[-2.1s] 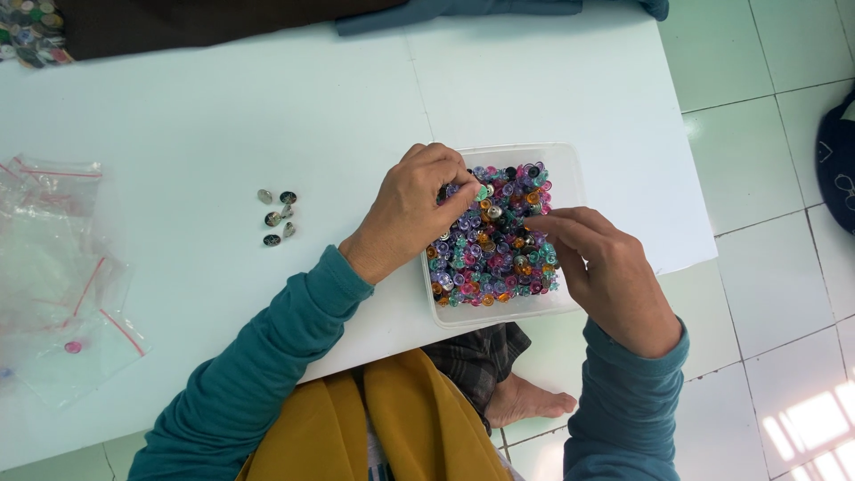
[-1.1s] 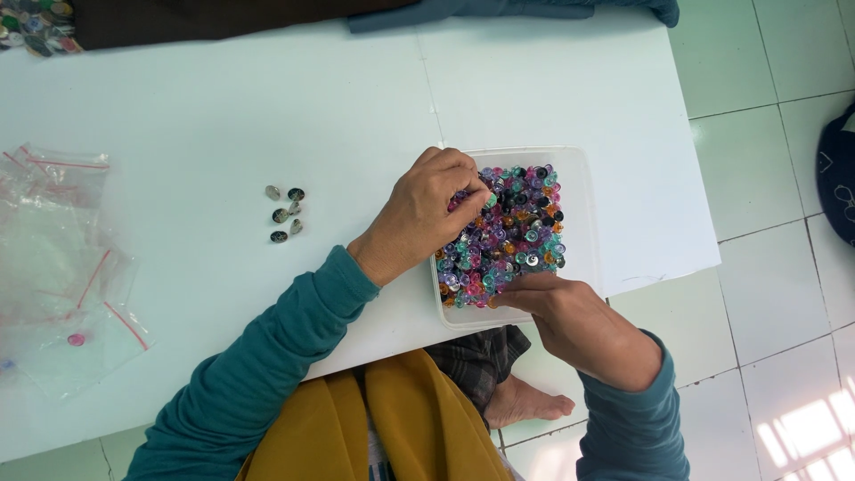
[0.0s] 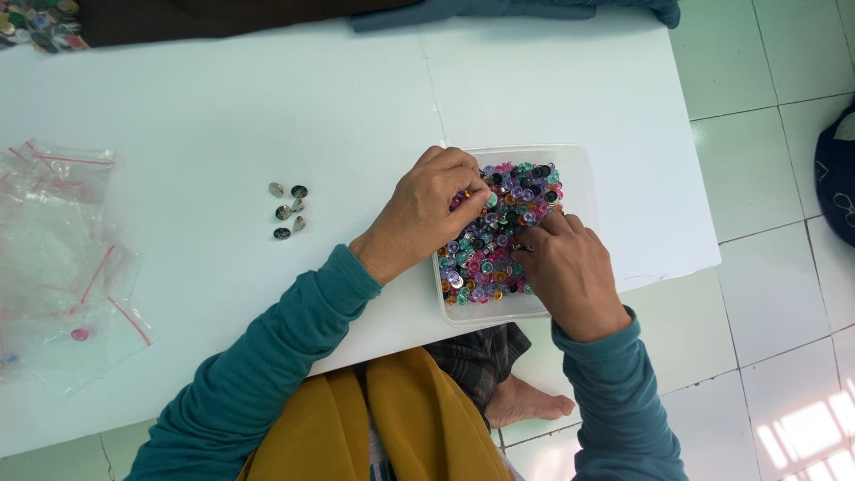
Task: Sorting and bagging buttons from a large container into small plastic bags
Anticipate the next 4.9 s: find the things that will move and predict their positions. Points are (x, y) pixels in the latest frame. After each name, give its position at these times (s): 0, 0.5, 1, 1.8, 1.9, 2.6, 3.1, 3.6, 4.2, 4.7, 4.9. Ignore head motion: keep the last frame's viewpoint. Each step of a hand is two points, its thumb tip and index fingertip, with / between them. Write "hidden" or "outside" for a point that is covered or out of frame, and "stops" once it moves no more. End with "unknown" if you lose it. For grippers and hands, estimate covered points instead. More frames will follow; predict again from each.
round metallic button: (490, 199) (490, 202) (324, 245) (290, 251) (290, 250) (291, 248) (290, 249) (291, 248) (287, 251) stops
round metallic button: hidden (507, 236) (391, 269) (309, 252) (309, 251) (311, 249) (313, 248) (314, 246) stops
left hand: (485, 190)/(479, 197) (482, 194)/(479, 198) (307, 248)/(308, 242) (274, 255)/(269, 257) (273, 253)/(268, 255) (275, 252)/(269, 248) (273, 252)/(268, 249) (274, 254)/(269, 249) (270, 257)/(265, 253) (357, 283)/(357, 267) (478, 326)/(464, 310)
right hand: (518, 253)/(524, 242) (511, 242)/(515, 238) (404, 270)/(402, 264) (317, 252)/(319, 249) (317, 252)/(320, 247) (316, 246)/(316, 239) (317, 246)/(316, 236) (320, 247)/(318, 236) (318, 249)/(317, 231) (390, 301)/(374, 282) (541, 278)/(501, 263)

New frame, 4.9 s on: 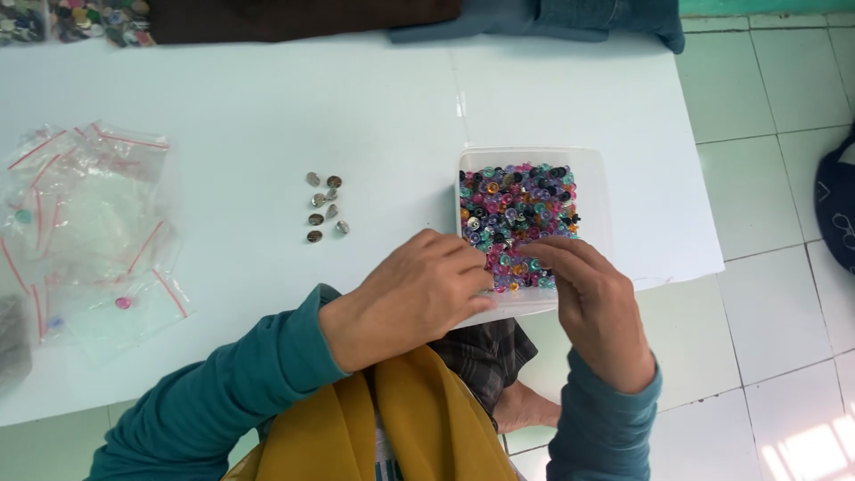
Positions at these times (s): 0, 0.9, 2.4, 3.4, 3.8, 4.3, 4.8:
left hand: (498, 300)/(483, 289) (527, 241)/(511, 233) (505, 202)/(522, 180) (520, 213)/(517, 216) (521, 228)/(521, 228) (530, 211)/(525, 224) (547, 215)/(531, 229)
right hand: (555, 262)/(519, 246) (588, 249)/(558, 228) (572, 218)/(563, 184) (542, 251)/(532, 244) (553, 233)/(547, 223) (564, 226)/(557, 217) (549, 236)/(542, 222)

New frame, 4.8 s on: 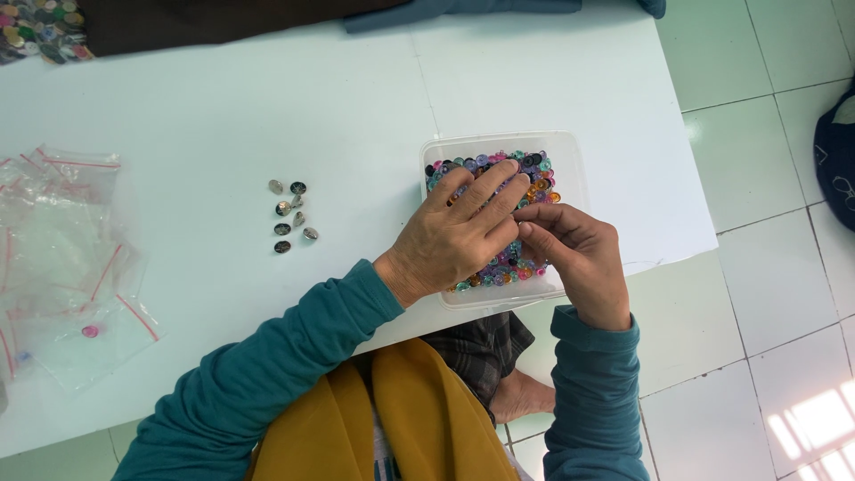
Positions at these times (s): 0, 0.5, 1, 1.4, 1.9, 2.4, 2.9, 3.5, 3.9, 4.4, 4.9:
small clear zip bag with red seal: hidden hidden hidden hidden hidden hidden hidden hidden (92, 266) (59, 304) (159, 217)
round metallic button: hidden hidden (337, 283) (289, 283) (296, 267) stops
round metallic button: hidden hidden (357, 278) (327, 271) (317, 261) (312, 255) (310, 263) stops
left hand: (518, 207)/(502, 224) (472, 223)/(467, 230) (323, 291)/(319, 286) (278, 287)/(270, 285) (286, 271)/(277, 271) (284, 273)/(276, 268) (243, 309)/(239, 303) (135, 354)/(128, 351) (142, 349)/(137, 348) (64, 341)/(46, 318) (161, 206)/(146, 211)
right hand: (524, 227)/(517, 213) (481, 238)/(479, 226) (340, 287)/(335, 277) (321, 278)/(308, 269) (305, 264)/(300, 256) (304, 265)/(299, 249) (283, 277)/(276, 259) (65, 303)/(35, 286) (82, 288)/(61, 262) (95, 300)/(105, 294) (219, 207)/(219, 175)

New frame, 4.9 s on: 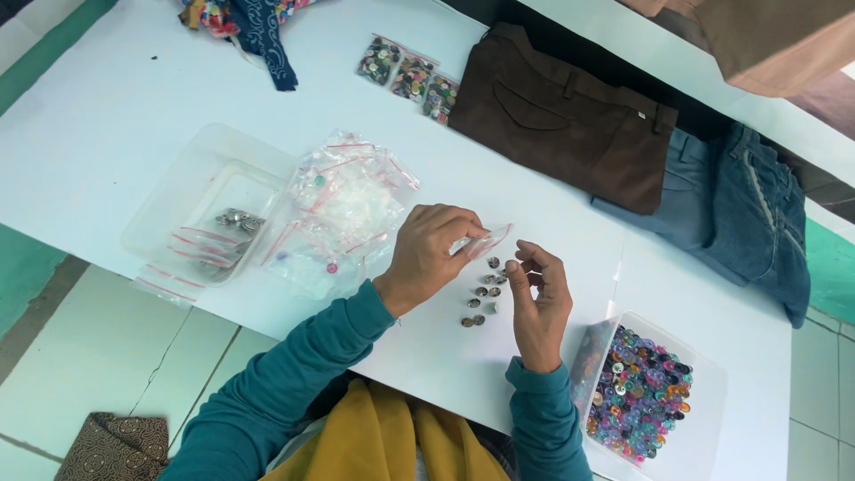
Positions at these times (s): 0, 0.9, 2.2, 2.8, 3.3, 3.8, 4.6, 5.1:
left hand: (485, 240)/(480, 239) (490, 276)/(503, 225) (491, 274)/(491, 228) (487, 276)/(490, 232) (487, 279)/(492, 235) stops
right hand: (512, 262)/(522, 245) (489, 272)/(491, 271) (495, 265)/(497, 259) (511, 261)/(513, 251) (508, 262)/(511, 252) (512, 263)/(512, 253) (494, 281)/(496, 276) (512, 265)/(515, 259)

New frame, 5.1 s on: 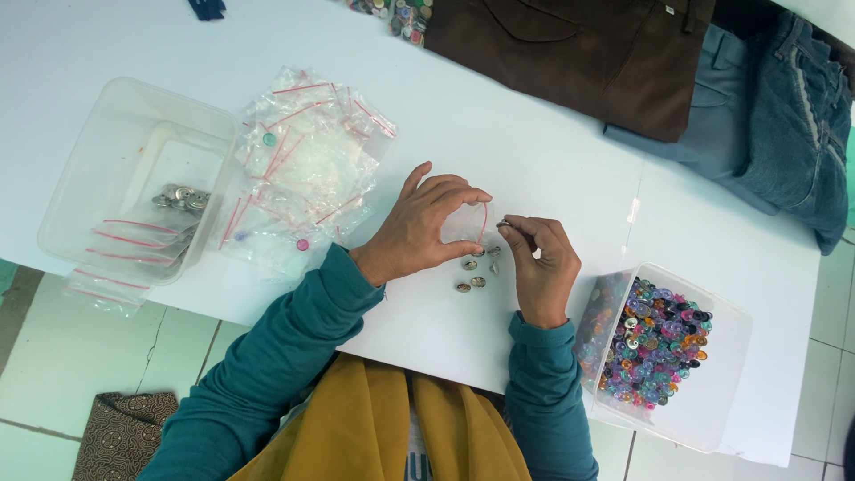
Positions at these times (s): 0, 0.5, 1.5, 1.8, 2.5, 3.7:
round metallic button: (502, 224) (505, 225) (475, 225) (467, 225) hidden hidden
round metallic button: (493, 250) (493, 250) (493, 250) (493, 250) (488, 249) (479, 222)
right hand: (506, 226)/(509, 218) (509, 226)/(511, 217) (500, 233)/(504, 219) (497, 238)/(497, 228) (475, 254)/(482, 248) (502, 234)/(501, 225)

